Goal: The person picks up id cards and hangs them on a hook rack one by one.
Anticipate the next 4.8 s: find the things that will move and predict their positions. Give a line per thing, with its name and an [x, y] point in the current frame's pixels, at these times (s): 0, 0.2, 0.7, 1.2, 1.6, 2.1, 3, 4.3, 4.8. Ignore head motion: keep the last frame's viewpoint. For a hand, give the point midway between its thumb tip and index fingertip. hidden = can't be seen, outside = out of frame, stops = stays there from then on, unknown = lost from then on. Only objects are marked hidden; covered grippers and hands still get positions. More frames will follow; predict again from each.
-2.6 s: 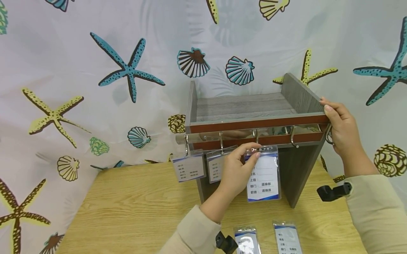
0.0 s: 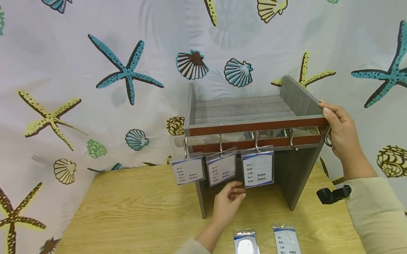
white and blue ID card in clear sleeve: [247, 246] [247, 246] [247, 246] [247, 246] [247, 246] [248, 245] [248, 245] [246, 242] [254, 237]
left hand: [230, 182] [229, 190] [228, 209] [228, 219] [227, 221] [227, 225] [228, 229] [229, 216] [237, 207]

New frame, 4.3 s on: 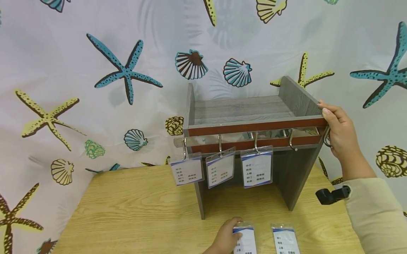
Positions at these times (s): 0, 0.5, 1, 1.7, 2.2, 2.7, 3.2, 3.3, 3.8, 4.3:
white and blue ID card in clear sleeve: [245, 243] [253, 237] [263, 230] [280, 214] [281, 196] [289, 185] [295, 172] [295, 172] [294, 170] [294, 174]
left hand: [228, 217] [236, 208] [245, 200] [259, 185] [261, 171] [270, 162] [277, 149] stops

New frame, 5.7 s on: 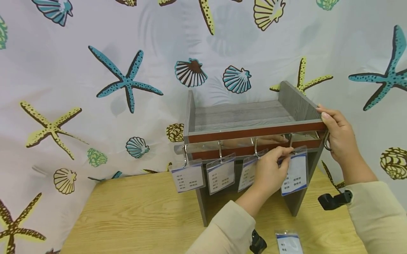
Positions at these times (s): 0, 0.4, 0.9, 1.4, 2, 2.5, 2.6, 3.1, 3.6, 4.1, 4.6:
left hand: [272, 151] [271, 151] [267, 156] [261, 162] [256, 167] [238, 161] [234, 159] [203, 142] [188, 131] stops
right hand: [297, 113] [297, 115] [297, 115] [298, 115] [304, 116] [312, 142] [311, 149] [299, 178] [282, 199] [272, 214] [266, 226]

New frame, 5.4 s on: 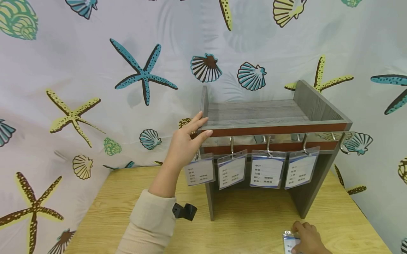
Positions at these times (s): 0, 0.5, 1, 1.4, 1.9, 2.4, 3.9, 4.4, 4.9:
white and blue ID card in clear sleeve: [295, 247] [296, 247] [295, 244] [293, 236] [301, 221] [309, 211] [335, 173] [336, 175] [339, 178]
right hand: [273, 229] [276, 229] [278, 219] [280, 209] [288, 199] [300, 193] [328, 155] [325, 151] [324, 152]

